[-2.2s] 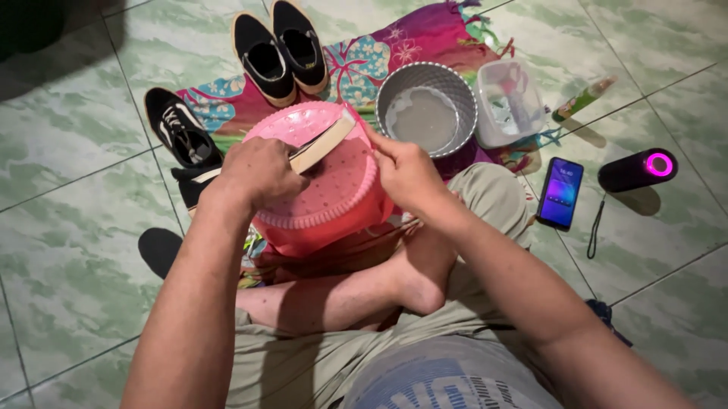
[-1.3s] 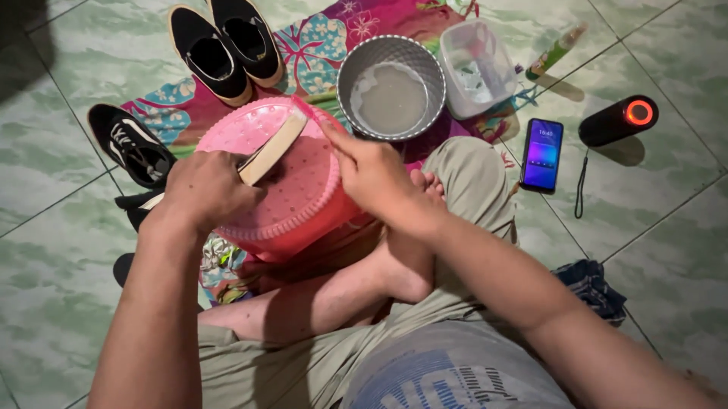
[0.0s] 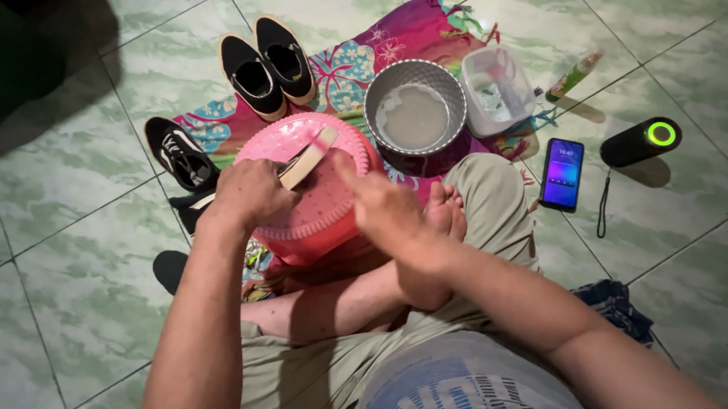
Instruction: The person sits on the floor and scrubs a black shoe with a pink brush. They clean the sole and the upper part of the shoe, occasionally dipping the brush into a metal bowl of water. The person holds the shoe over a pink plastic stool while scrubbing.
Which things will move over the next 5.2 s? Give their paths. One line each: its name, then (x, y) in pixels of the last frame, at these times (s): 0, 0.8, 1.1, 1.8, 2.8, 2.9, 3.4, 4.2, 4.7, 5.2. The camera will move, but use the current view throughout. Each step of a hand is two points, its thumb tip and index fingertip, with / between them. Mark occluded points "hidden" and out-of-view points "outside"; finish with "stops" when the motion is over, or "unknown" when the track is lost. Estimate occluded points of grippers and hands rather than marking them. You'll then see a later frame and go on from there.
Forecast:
black sneaker with white stripe and cream sole: (262, 185) (261, 185) (262, 184) (259, 191) (269, 190) (272, 190) (279, 189) (277, 195) stops
pink toothbrush: (348, 176) (341, 162) (346, 174) (358, 169) (363, 194) (364, 192) (366, 180) (360, 161) (359, 163) (366, 183)
left hand: (287, 196)/(286, 188) (288, 194)/(287, 184) (286, 194)/(286, 186) (293, 202)/(289, 188) (317, 205)/(298, 169) (323, 199)/(300, 161) (316, 202)/(327, 134) (317, 204)/(326, 139) (318, 201)/(324, 140) (323, 205)/(325, 143)
right hand: (359, 196)/(331, 162) (357, 187)/(333, 161) (357, 191)/(335, 174) (377, 191)/(349, 169) (367, 218)/(358, 186) (363, 215)/(355, 185) (369, 201)/(360, 175) (362, 175)/(349, 151) (362, 184)/(349, 157) (370, 203)/(356, 176)

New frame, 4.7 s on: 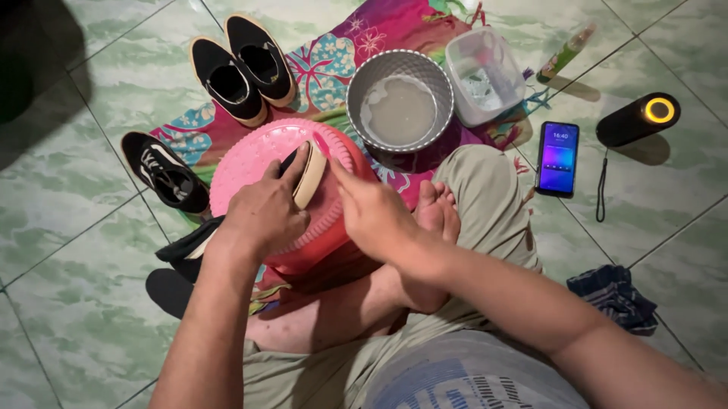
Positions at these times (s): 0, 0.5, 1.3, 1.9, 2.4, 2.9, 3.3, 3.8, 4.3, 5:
pink toothbrush: (340, 172) (349, 191) (338, 187) (344, 163) (353, 193) (342, 193) (339, 193) (348, 168) (355, 177) (333, 175)
left hand: (301, 214)/(303, 148) (307, 218)/(305, 150) (302, 215)/(306, 152) (301, 217)/(305, 151) (302, 216)/(307, 150) (303, 215)/(306, 156) (309, 220)/(309, 159) (302, 215)/(306, 152) (300, 218)/(305, 151) (300, 227)/(282, 156)
right hand: (344, 194)/(329, 165) (355, 213)/(339, 185) (352, 207)/(333, 181) (349, 176)/(330, 151) (363, 215)/(344, 191) (348, 211)/(332, 181) (340, 209)/(321, 185) (354, 184)/(336, 159) (368, 192)/(346, 169) (342, 194)/(321, 168)

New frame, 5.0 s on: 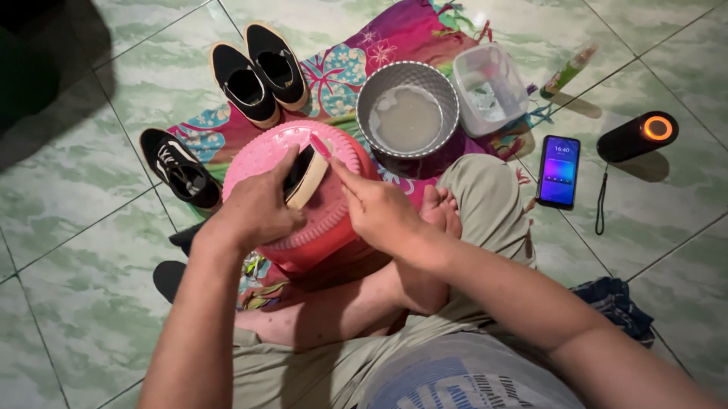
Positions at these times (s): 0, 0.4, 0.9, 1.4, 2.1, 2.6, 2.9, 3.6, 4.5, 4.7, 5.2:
pink toothbrush: (342, 173) (332, 189) (316, 208) (313, 243) (315, 251) (318, 220) (321, 209) (335, 190) (341, 213) (365, 167) (352, 176)
left hand: (308, 220)/(295, 153) (296, 212)/(297, 175) (293, 208)/(294, 177) (297, 213)/(301, 174) (297, 211)/(297, 169) (294, 218)/(295, 187) (294, 215)/(298, 179) (292, 216)/(298, 178) (293, 216)/(299, 174) (307, 217)/(299, 170) (312, 213)/(307, 160)
right hand: (350, 191)/(332, 165) (343, 208)/(323, 180) (317, 222)/(313, 211) (316, 255)/(311, 260) (314, 259)/(315, 275) (315, 222)/(312, 240) (317, 206)/(314, 224) (332, 191)/(326, 208) (343, 225)/(341, 239) (368, 181)/(362, 144) (353, 187)/(339, 172)

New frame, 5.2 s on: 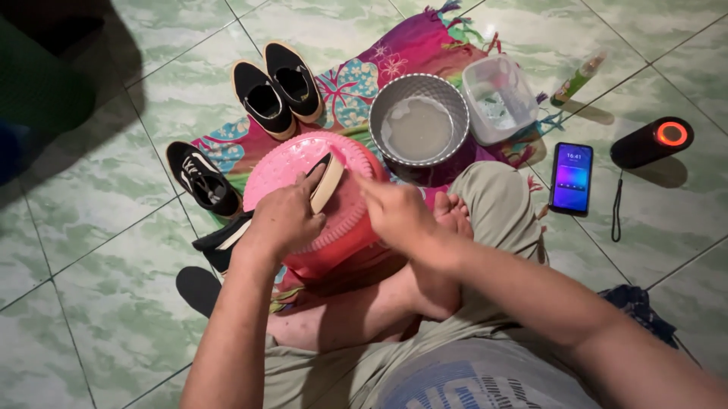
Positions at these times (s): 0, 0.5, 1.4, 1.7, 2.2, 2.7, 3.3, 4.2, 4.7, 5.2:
pink toothbrush: (364, 184) (373, 190) (364, 207) (367, 194) (364, 215) (365, 188) (365, 194) (379, 186) (372, 182) (372, 177)
right hand: (366, 194)/(352, 180) (379, 204)/(366, 186) (369, 220)/(355, 203) (374, 210)/(358, 188) (370, 230)/(357, 210) (368, 202)/(354, 182) (372, 208)/(357, 188) (381, 189)/(371, 174) (368, 176)/(357, 166) (364, 174)/(353, 163)

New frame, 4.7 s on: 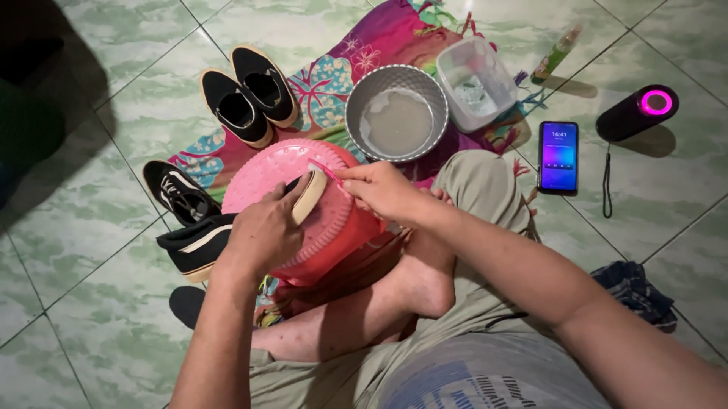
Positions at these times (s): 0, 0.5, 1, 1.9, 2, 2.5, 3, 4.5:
pink toothbrush: (350, 187) (350, 182) (346, 190) (331, 202) (325, 240) (345, 216) (322, 233) (307, 249)
left hand: (298, 230)/(309, 176) (297, 229)/(307, 175) (297, 227)/(300, 176) (301, 222)/(293, 187) (304, 224)/(293, 189) (305, 224)/(296, 196) (288, 224)/(290, 200) (284, 225)/(283, 216)
right hand: (345, 182)/(333, 173) (341, 180)/(329, 169) (342, 194)/(327, 177) (341, 220)/(321, 198) (335, 255)/(317, 236) (347, 230)/(332, 207) (332, 250)/(316, 233) (322, 263)/(300, 249)

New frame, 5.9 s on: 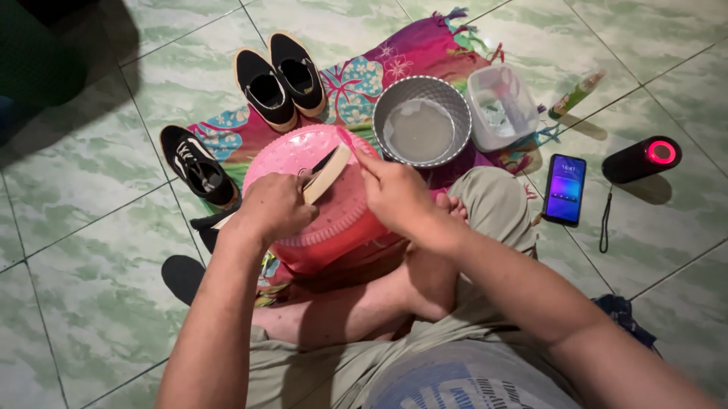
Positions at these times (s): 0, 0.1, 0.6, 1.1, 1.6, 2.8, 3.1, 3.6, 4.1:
pink toothbrush: (365, 162) (364, 185) (332, 223) (360, 193) (372, 172) (352, 184) (334, 217) (362, 172) (350, 186)
right hand: (367, 175)/(353, 153) (368, 201)/(353, 176) (343, 241)/(325, 220) (369, 214)/(353, 187) (375, 176)/(361, 159) (354, 200)/(338, 171) (346, 234)/(326, 210) (367, 189)/(354, 164) (359, 204)/(343, 181)

